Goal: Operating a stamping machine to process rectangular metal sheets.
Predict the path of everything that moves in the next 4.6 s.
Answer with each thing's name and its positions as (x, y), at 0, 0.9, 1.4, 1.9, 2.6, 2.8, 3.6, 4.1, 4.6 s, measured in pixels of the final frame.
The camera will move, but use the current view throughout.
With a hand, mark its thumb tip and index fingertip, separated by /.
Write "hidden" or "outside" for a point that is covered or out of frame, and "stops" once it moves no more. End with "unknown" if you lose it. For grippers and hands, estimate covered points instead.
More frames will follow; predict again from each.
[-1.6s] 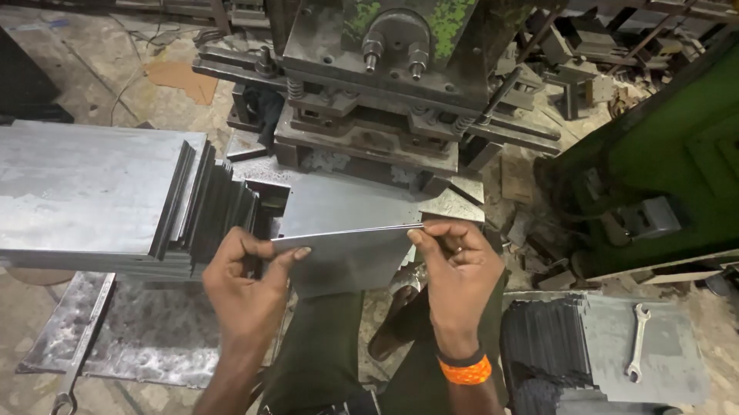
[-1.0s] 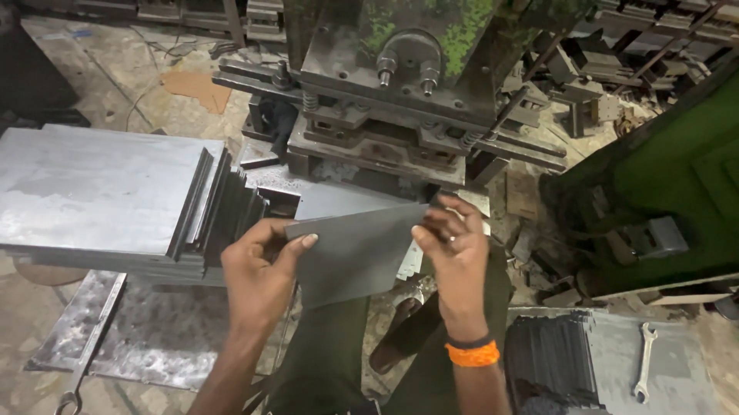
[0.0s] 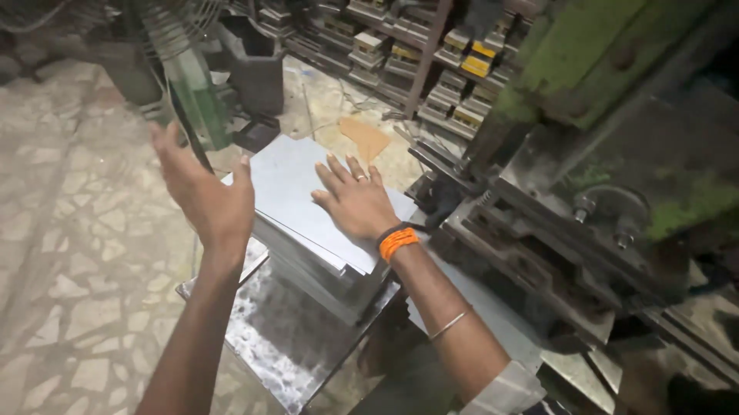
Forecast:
rectangular grey metal sheet: (314, 202) (371, 209) (351, 203) (374, 213) (344, 206) (383, 232) (503, 289) (539, 264) (549, 258)
rectangular grey metal sheet: hidden hidden hidden (310, 189) (290, 193) (313, 191) (310, 199) stops
left hand: (242, 165)/(176, 124) (354, 176)/(315, 143) (355, 206)/(323, 173) (322, 176)/(305, 157) (323, 151)/(313, 156) (319, 178)/(309, 160) (359, 220)/(370, 182) (481, 353)/(494, 326) (503, 353)/(518, 334)
right hand: (315, 195)/(319, 165) (417, 251)/(409, 244) (406, 239)/(402, 254) (447, 260)/(444, 260) (407, 246)/(409, 243) (459, 284)/(466, 265) (516, 338)/(524, 355) (545, 275)/(536, 275) (554, 270)/(542, 270)

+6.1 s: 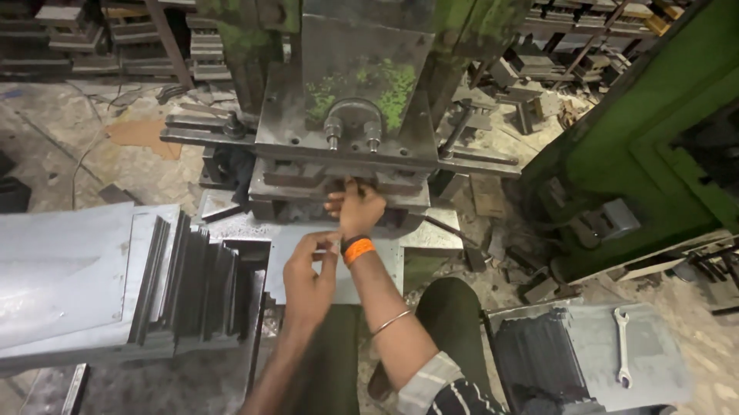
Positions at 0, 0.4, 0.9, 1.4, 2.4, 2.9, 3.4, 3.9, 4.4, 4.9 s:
rectangular grey metal sheet: (349, 171) (349, 191) (337, 259) (335, 268) stops
rectangular grey metal sheet: (48, 272) (48, 272) (48, 272) (39, 282) (351, 215) (352, 169) (353, 168) (347, 170) (350, 170) (344, 192)
left hand: (334, 249)/(340, 237) (306, 246)/(312, 238) (284, 267)/(289, 248) (86, 259)/(19, 248) (290, 218)/(286, 207) (329, 250)/(334, 251) (335, 256)/(335, 248) (327, 253)/(331, 248) (326, 242)/(331, 239) (271, 240)/(272, 230)
right hand: (350, 183)/(345, 187) (355, 205)/(352, 213) (342, 288)/(338, 310) (222, 294)/(221, 301) (370, 244)/(370, 240) (360, 176)/(352, 179) (351, 186)/(347, 191) (349, 184)/(347, 193) (350, 184)/(347, 194) (353, 195)/(348, 201)

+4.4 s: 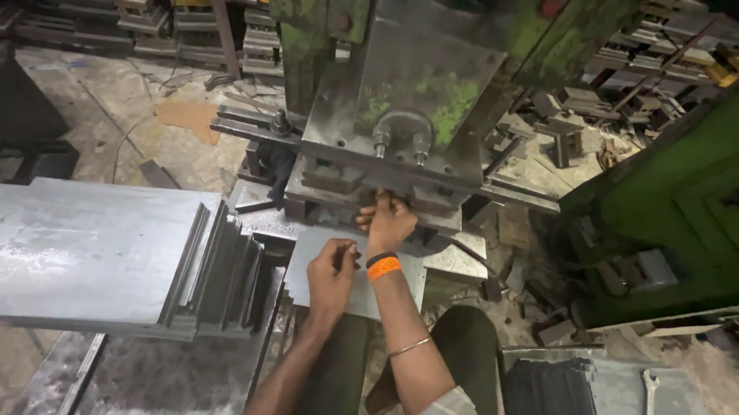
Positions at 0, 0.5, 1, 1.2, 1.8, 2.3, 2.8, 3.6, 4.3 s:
rectangular grey metal sheet: (383, 180) (379, 199) (348, 277) stops
rectangular grey metal sheet: (90, 251) (90, 251) (76, 253) (88, 253) (101, 249) (113, 256) (118, 253) (106, 251) (208, 244)
left hand: (351, 249)/(356, 247) (304, 243)/(306, 233) (190, 233)/(128, 209) (120, 221)/(67, 206) outside outside (12, 214)/outside (201, 232)/(150, 199) (140, 273)/(88, 251)
right hand: (381, 194)/(376, 203) (382, 205)/(377, 210) (268, 283)/(252, 291) (193, 273)/(198, 272) (177, 264)/(229, 228) (180, 269)/(224, 231) (181, 265)/(215, 235) (249, 247)/(233, 257) (297, 248)/(296, 248)

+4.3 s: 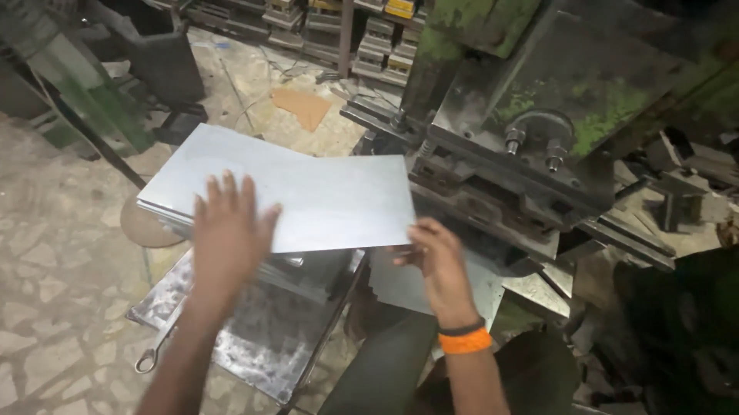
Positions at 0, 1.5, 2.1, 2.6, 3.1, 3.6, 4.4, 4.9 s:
rectangular grey metal sheet: (333, 203) (490, 185) (495, 188) (487, 195) (445, 250) (437, 274) stops
rectangular grey metal sheet: (219, 167) (219, 167) (219, 167) (219, 167) (219, 167) (255, 192) (249, 184) (223, 183)
left hand: (281, 210)/(246, 181) (457, 301)/(462, 272) (486, 288)/(492, 262) (477, 283)/(484, 255) (249, 108)/(177, 63) (261, 153)/(212, 125) (192, 128)/(160, 163) (350, 145)/(294, 90)
right hand: (412, 226)/(408, 227) (487, 190)/(478, 200) (497, 200)/(480, 211) (495, 206)/(485, 204) (446, 287)/(438, 321) (335, 218)/(331, 238) (316, 211)/(327, 226) (319, 220)/(325, 233)

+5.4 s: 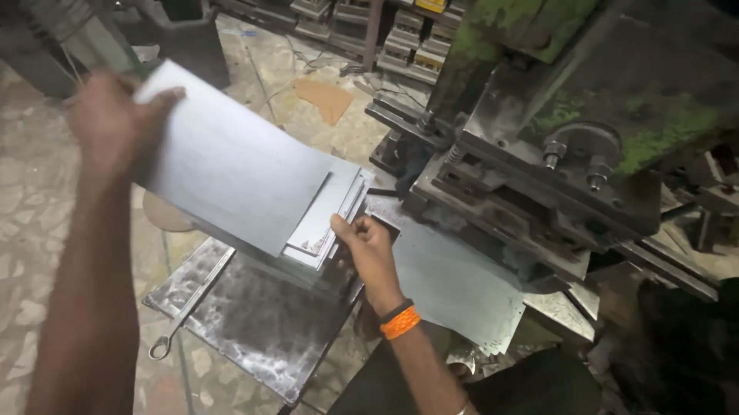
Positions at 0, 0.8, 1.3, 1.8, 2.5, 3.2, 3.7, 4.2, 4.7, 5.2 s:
rectangular grey metal sheet: (225, 159) (500, 243) (502, 194) (514, 197) (511, 197) (475, 249) (452, 284) stops
rectangular grey metal sheet: (318, 213) (318, 213) (318, 213) (318, 213) (318, 213) (318, 213) (257, 183) (263, 176) (265, 143) (469, 246)
left hand: (173, 95)/(141, 101) (438, 207)/(439, 209) (436, 229)/(444, 243) (452, 272)/(456, 269) (453, 260)/(454, 260) (404, 241)/(408, 225) (213, 145)/(186, 155) (206, 130)/(178, 139) (201, 100)/(190, 72) (409, 253)/(400, 233)
right hand: (338, 221)/(345, 237) (498, 280)/(507, 303) (504, 199)/(496, 199) (507, 207)/(498, 215) (504, 212)/(496, 215) (466, 289)/(456, 286) (406, 291)/(396, 310) (306, 251)/(318, 208) (343, 260)/(360, 218) (477, 289)/(475, 290)

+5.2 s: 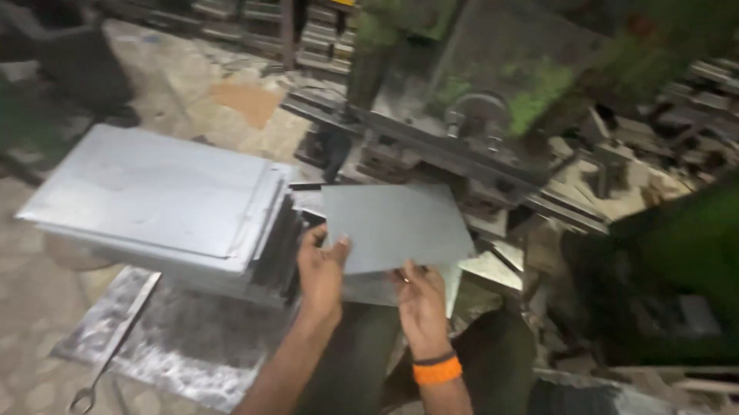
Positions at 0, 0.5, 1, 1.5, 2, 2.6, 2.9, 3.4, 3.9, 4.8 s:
rectangular grey metal sheet: (395, 227) (428, 189) (433, 179) (436, 174) (432, 176) (407, 221) (384, 253) (377, 265) stops
rectangular grey metal sheet: (148, 190) (148, 190) (148, 190) (148, 190) (148, 190) (148, 190) (148, 190) (148, 190) (172, 198) (116, 190)
left hand: (343, 246)/(332, 228) (350, 220)/(369, 225) (382, 246)/(389, 248) (382, 247)/(386, 248) (386, 240)/(391, 243) (367, 239)/(375, 238) (314, 193)/(307, 170) (96, 165)/(53, 176) (71, 157)/(49, 176) (11, 169)/(4, 164)
right hand: (413, 267)/(413, 268) (429, 191)/(424, 201) (434, 190)/(426, 188) (431, 186)/(423, 197) (429, 187)/(422, 197) (403, 263)/(394, 263) (368, 271)/(359, 290) (228, 259)/(226, 216) (224, 267)/(227, 214) (231, 253)/(229, 216)

